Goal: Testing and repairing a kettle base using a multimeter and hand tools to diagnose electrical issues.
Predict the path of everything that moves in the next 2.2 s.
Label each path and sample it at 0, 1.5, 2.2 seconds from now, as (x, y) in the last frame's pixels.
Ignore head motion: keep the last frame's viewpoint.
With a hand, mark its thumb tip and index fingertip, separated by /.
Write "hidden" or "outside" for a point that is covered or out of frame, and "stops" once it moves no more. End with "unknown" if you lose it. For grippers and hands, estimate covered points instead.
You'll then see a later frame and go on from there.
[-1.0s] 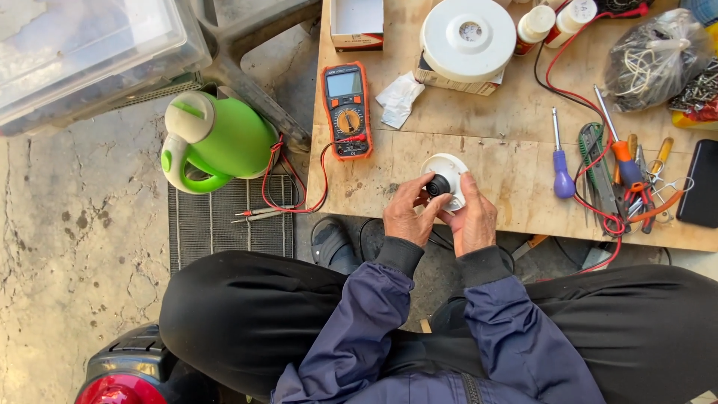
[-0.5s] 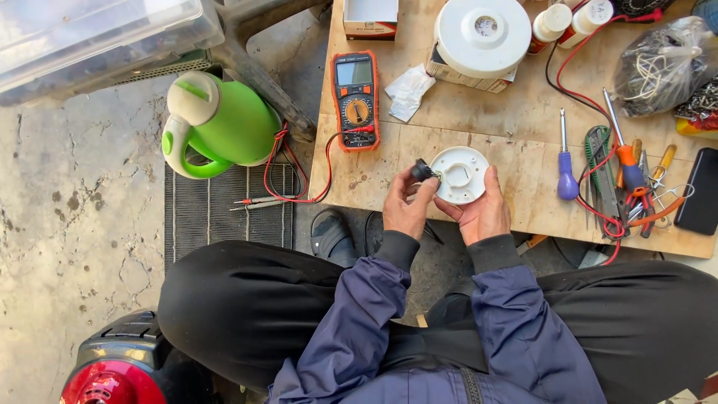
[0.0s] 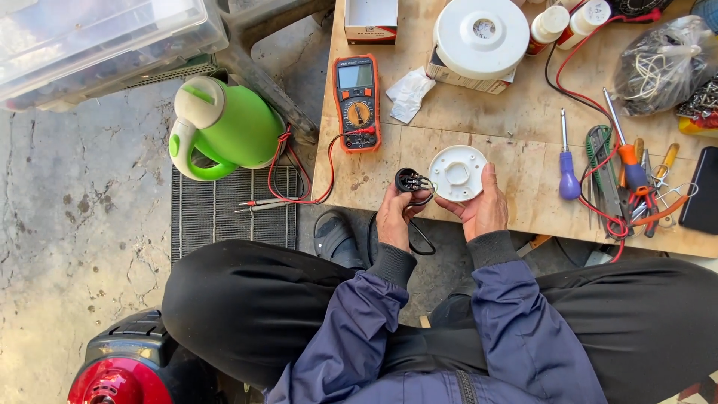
black round kettle connector with cord: (409, 181) (470, 198) (470, 199)
left hand: (409, 196)/(410, 175) (461, 212)/(464, 204) (461, 212)/(464, 205)
right hand: (489, 164)/(469, 166) (487, 212)/(496, 199) (484, 209)/(493, 197)

